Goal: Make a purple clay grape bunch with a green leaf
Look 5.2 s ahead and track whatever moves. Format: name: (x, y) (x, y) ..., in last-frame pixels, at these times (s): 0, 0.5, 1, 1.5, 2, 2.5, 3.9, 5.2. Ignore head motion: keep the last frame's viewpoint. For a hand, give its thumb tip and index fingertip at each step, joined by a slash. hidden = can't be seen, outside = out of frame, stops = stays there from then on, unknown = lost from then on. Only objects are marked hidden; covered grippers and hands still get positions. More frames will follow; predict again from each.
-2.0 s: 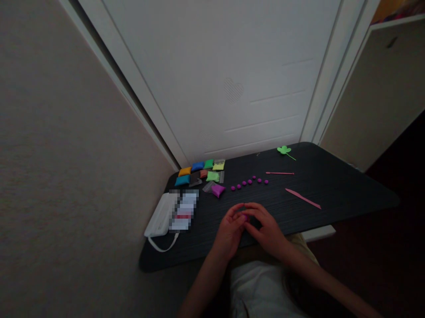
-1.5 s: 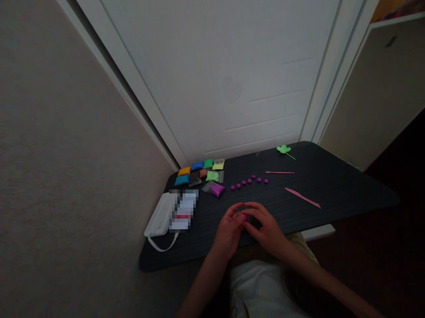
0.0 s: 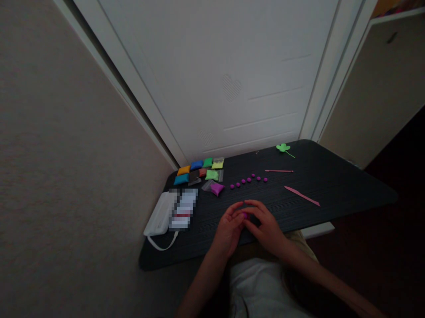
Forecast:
purple clay ball: (244, 216) (243, 214) (243, 213) (238, 210) (239, 212) (240, 213) (240, 213) (233, 208)
left hand: (243, 215)/(241, 204) (242, 214)/(240, 204) (242, 214)/(240, 204) (235, 211)/(238, 205) (235, 211)/(239, 210) (238, 213)/(240, 210) (238, 211)/(241, 205) (231, 209)/(235, 204)
right hand: (247, 220)/(241, 211) (247, 220)/(241, 210) (247, 220)/(242, 209) (252, 217)/(248, 202) (250, 218)/(245, 205) (248, 220)/(243, 208) (245, 222)/(240, 209) (248, 220)/(243, 208)

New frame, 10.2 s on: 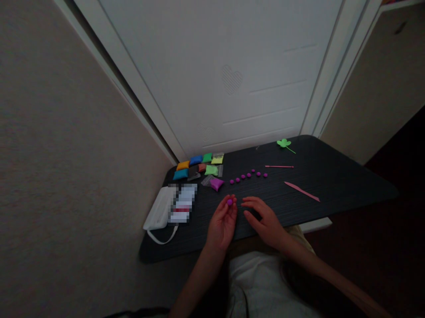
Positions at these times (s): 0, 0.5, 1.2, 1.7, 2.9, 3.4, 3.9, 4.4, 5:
purple clay ball: (230, 202) (224, 202) (243, 208) (232, 204) (233, 210) (235, 222) (237, 220) (231, 206) (235, 212)
purple clay ball: (237, 179) (237, 179) (237, 179) (237, 179) (246, 211) (248, 219) (246, 217) (237, 203) (248, 203)
left hand: (228, 206)/(228, 197) (221, 202)/(227, 199) (242, 209)/(243, 202) (230, 204)/(231, 200) (229, 213)/(231, 203) (235, 226)/(233, 213) (237, 226)/(234, 213) (225, 208)/(231, 200) (231, 214)/(232, 204)
right hand: (247, 214)/(242, 207) (248, 214)/(242, 207) (246, 214)/(240, 204) (243, 201)/(239, 188) (250, 219)/(242, 206) (253, 232)/(243, 214) (250, 230)/(242, 213) (245, 217)/(241, 195) (250, 212)/(245, 196)

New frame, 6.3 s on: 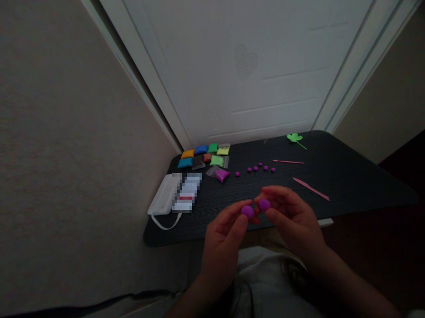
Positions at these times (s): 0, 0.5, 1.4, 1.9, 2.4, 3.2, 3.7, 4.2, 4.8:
purple clay ball: (247, 212) (251, 215) (237, 205) (235, 203) (240, 211) (240, 211) stops
purple clay ball: (264, 204) (265, 210) (245, 200) (243, 199) (249, 206) stops
purple clay ball: (238, 174) (238, 174) (238, 174) (237, 174) (250, 180) (247, 202) stops
left hand: (245, 215)/(250, 203) (249, 220)/(253, 207) (234, 206)/(239, 199) (232, 204)/(236, 195) (241, 213)/(243, 198) (241, 212)/(242, 200) (244, 210)/(244, 200) (245, 209)/(245, 201) (240, 207)/(241, 201)
right hand: (266, 213)/(264, 195) (265, 219)/(265, 206) (261, 212)/(262, 191) (238, 176)/(235, 172) (252, 185)/(247, 176) (256, 213)/(244, 197) (255, 210)/(242, 198) (253, 210)/(245, 202) (270, 170)/(269, 166)

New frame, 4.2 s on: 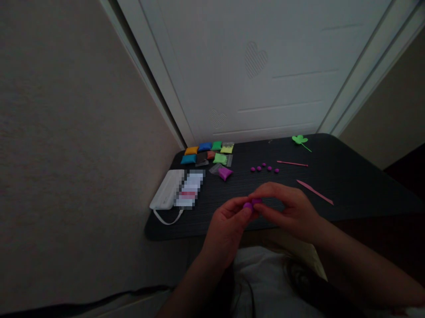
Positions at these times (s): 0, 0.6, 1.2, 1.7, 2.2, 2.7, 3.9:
purple clay ball: (248, 207) (246, 206) (252, 208) (261, 215) (258, 214) (249, 205) (240, 211)
purple clay ball: (256, 205) (254, 205) (253, 200) (261, 205) (259, 206) (248, 196) (238, 204)
purple clay ball: (256, 201) (253, 199) (260, 197) (268, 201) (264, 202) (256, 195) (243, 204)
purple clay ball: (277, 170) (277, 170) (277, 178) (272, 211) (266, 211) (258, 205) (246, 211)
left hand: (251, 208)/(251, 200) (244, 205)/(246, 200) (258, 216)/(252, 191) (271, 229)/(264, 193) (268, 223)/(264, 199) (244, 200)/(255, 197) (233, 194)/(246, 195)
right hand: (259, 209)/(250, 200) (274, 170)/(273, 166) (282, 184)/(280, 175) (281, 224)/(282, 213) (276, 226)/(269, 220) (257, 217)/(251, 188) (244, 218)/(235, 200)

